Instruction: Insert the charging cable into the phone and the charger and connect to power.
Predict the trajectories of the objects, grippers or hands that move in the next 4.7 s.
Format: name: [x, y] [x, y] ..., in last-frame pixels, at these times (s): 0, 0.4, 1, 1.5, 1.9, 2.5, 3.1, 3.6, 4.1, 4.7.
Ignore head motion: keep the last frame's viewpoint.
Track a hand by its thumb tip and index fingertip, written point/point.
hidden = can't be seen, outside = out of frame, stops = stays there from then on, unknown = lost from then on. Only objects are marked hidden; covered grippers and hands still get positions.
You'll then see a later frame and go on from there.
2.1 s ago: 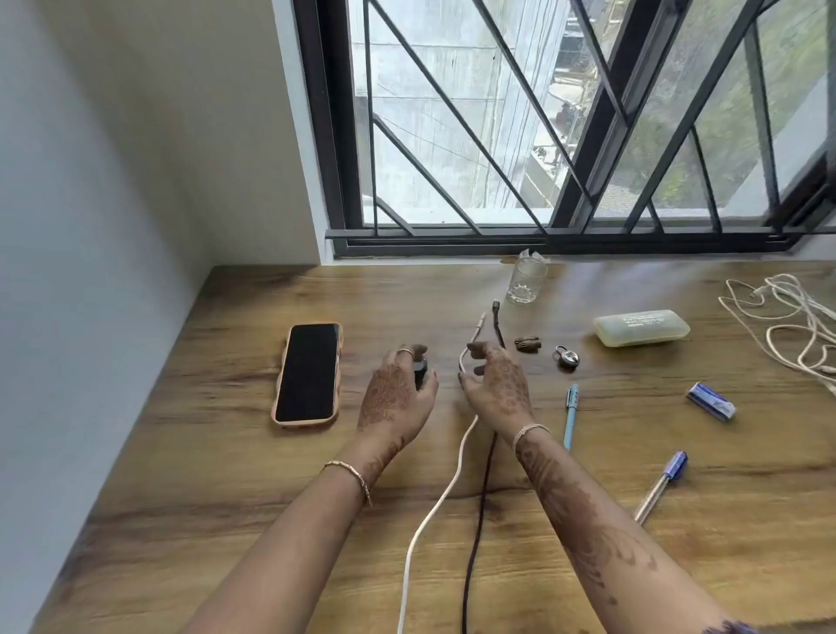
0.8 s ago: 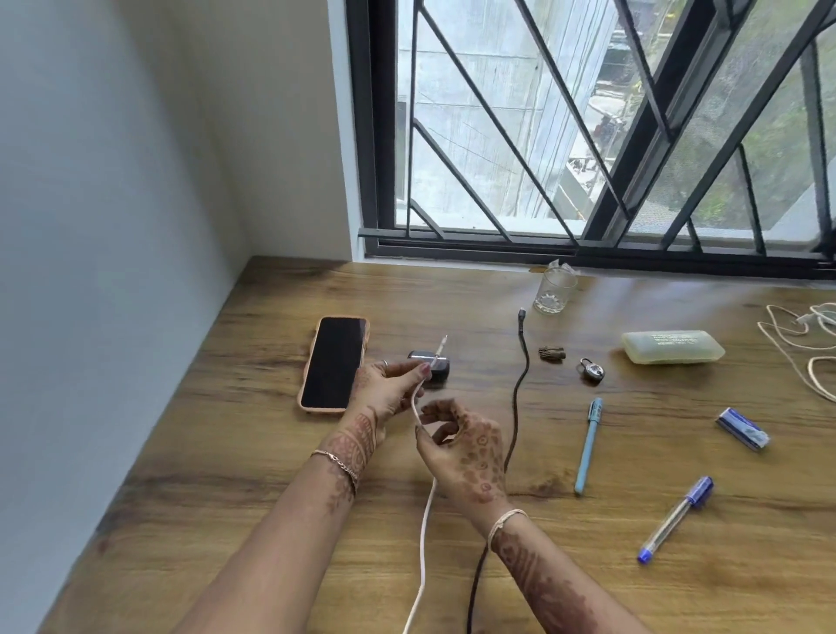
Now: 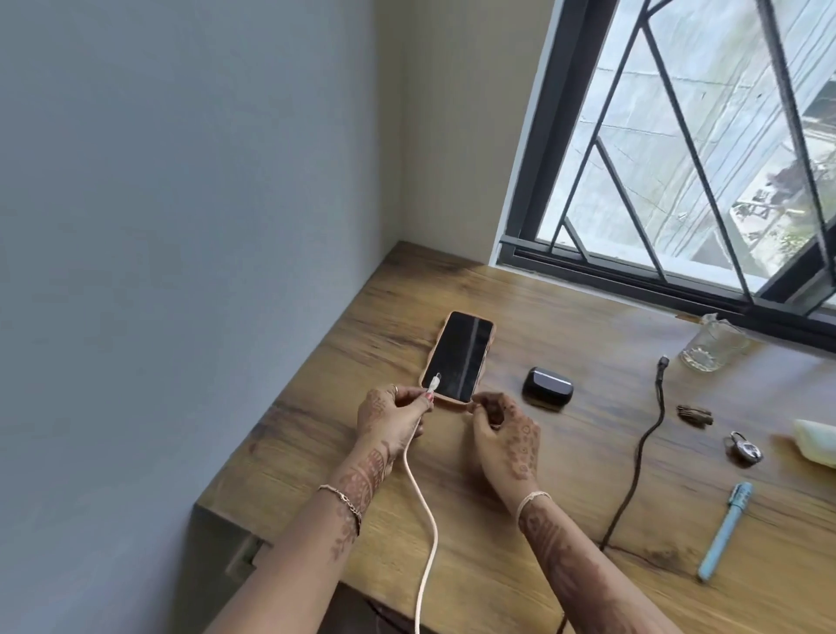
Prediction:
white charging cable: [430, 514] [425, 513] [427, 505] [422, 510] [425, 514] [427, 525] [432, 529] [435, 527] [431, 517] [435, 532]
left hand: [431, 393]/[430, 398] [429, 391]/[427, 397] [423, 381]/[422, 382] [427, 385]/[425, 397] [435, 397]/[434, 410] [438, 392]/[438, 408] [437, 395]/[433, 407] [436, 394]/[431, 406] [442, 405]/[435, 408] [445, 406]/[437, 416]
right hand: [475, 405]/[470, 396] [483, 391]/[483, 373] [468, 379]/[473, 368] [467, 368]/[465, 375] [465, 368]/[462, 374] [465, 369]/[463, 372] [460, 373]/[460, 375] [463, 372]/[461, 377] [468, 383]/[470, 372] [469, 388]/[467, 376]

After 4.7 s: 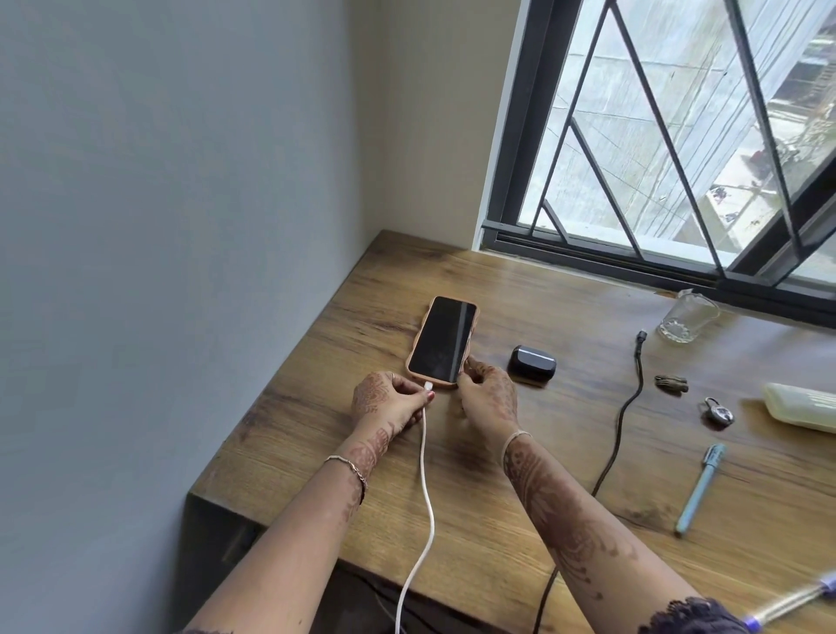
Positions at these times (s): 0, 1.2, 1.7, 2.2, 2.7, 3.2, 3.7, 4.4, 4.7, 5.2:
white charging cable: [430, 510] [437, 539] stops
black charging cable: [604, 475] [597, 485] [609, 495] [591, 541] [550, 559] [512, 558] [505, 511] [499, 508] stops
left hand: [435, 388]/[427, 398] [572, 392]/[567, 394] [565, 396]/[559, 397] [551, 396]/[548, 401] [538, 405]/[536, 408] [528, 417]/[523, 412] [532, 400]/[512, 367] [533, 405]/[521, 395] [530, 399]/[524, 393] [527, 398]/[522, 395]
right hand: [457, 370]/[455, 359] [629, 375]/[638, 381] [633, 390]/[635, 392] [577, 427]/[585, 432] [536, 459]/[539, 470] [558, 428]/[556, 423] [545, 367]/[556, 348] [543, 358]/[540, 356] [540, 359]/[535, 356] [535, 359]/[530, 358]

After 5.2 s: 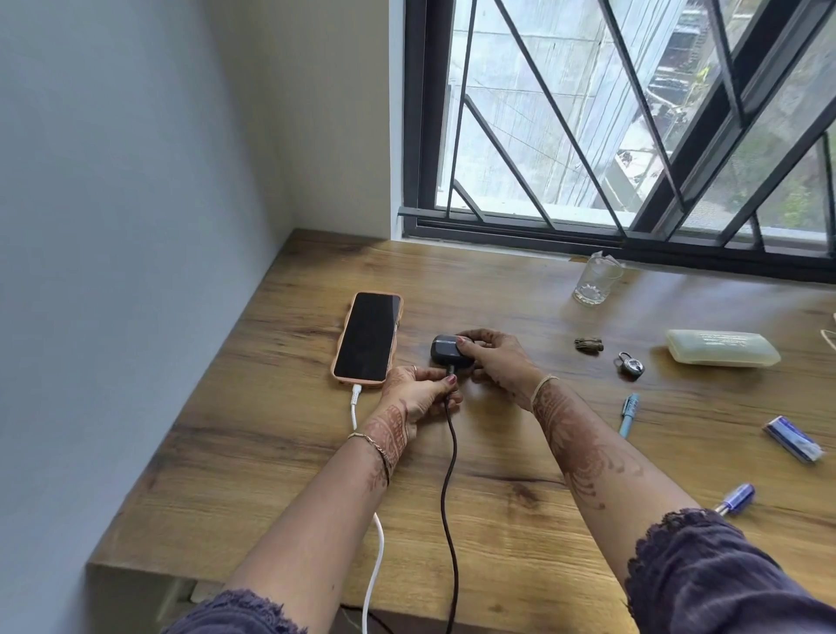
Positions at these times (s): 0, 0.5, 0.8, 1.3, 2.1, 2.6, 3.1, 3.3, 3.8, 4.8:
black charging cable: [443, 499] [440, 493] [441, 498] [462, 534] stops
left hand: [456, 383]/[451, 380] [456, 375]/[447, 377] [457, 377]/[449, 388] [398, 411]/[400, 405] outside outside outside/[191, 619] outside/[198, 617] outside [306, 457]/[309, 432]
right hand: [459, 343]/[457, 341] [456, 357]/[462, 337] [451, 358]/[461, 337] [432, 383]/[426, 379] outside [219, 626]/[235, 595] [234, 574]/[238, 565] [230, 582]/[231, 577] outside [368, 463]/[371, 416]

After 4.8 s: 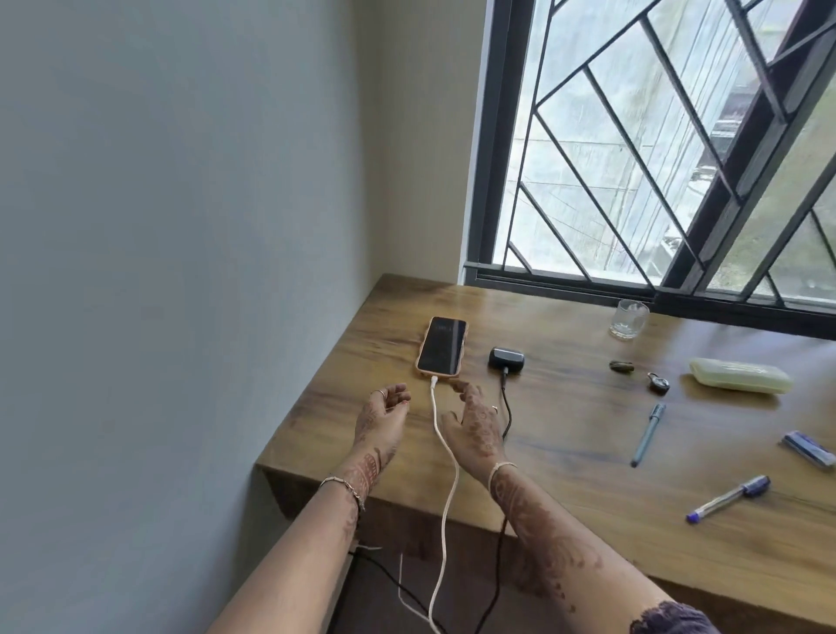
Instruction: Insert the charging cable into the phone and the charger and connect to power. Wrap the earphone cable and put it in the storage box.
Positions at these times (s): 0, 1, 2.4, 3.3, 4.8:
left hand: [406, 404]/[407, 390] [417, 352]/[417, 338] [416, 355]/[417, 335] stops
right hand: [449, 413]/[451, 383] [465, 357]/[462, 341] [453, 353]/[465, 348] [455, 355]/[459, 346] [454, 350]/[455, 338]

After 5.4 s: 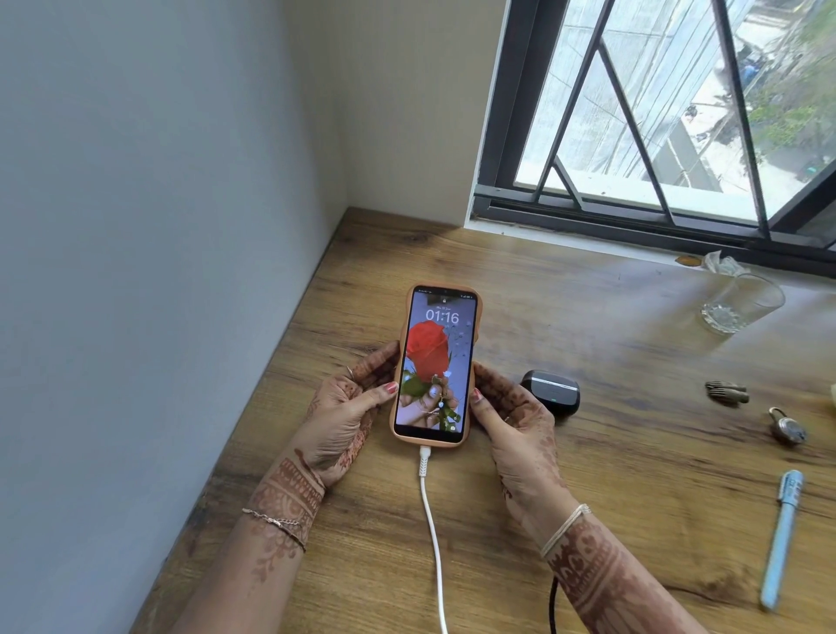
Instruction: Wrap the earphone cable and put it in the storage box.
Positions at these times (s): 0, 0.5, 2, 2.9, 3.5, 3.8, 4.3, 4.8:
phone in orange case: [435, 365] [435, 365] [445, 372] stops
left hand: [399, 387]/[407, 349] [401, 387]/[406, 350] [409, 384]/[411, 356] [414, 384]/[415, 351] [519, 397]/[516, 366] [537, 409]/[524, 365] [530, 410]/[530, 366] [536, 411]/[538, 368]
right hand: [468, 391]/[471, 368] [470, 392]/[471, 369] [478, 390]/[478, 372] [482, 407]/[482, 384] [586, 418]/[588, 407] [582, 412]/[592, 390] [578, 410]/[587, 379] [583, 413]/[594, 384]

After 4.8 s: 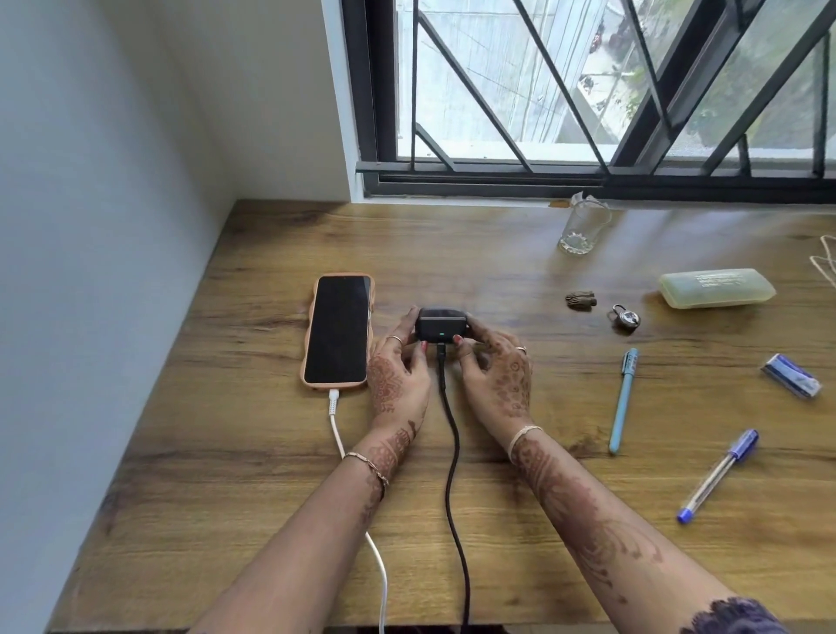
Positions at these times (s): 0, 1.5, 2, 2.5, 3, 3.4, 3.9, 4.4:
left hand: [423, 345]/[417, 307] [422, 346]/[416, 307] [422, 344]/[417, 309] [421, 341]/[414, 312] [423, 344]/[409, 313] [452, 363]/[447, 323] [712, 416]/[739, 402] outside
right hand: [459, 337]/[466, 312] [458, 338]/[465, 312] [458, 336]/[465, 312] [455, 337]/[461, 318] [459, 336]/[464, 317] [520, 345]/[519, 324] [790, 398]/[761, 390] outside

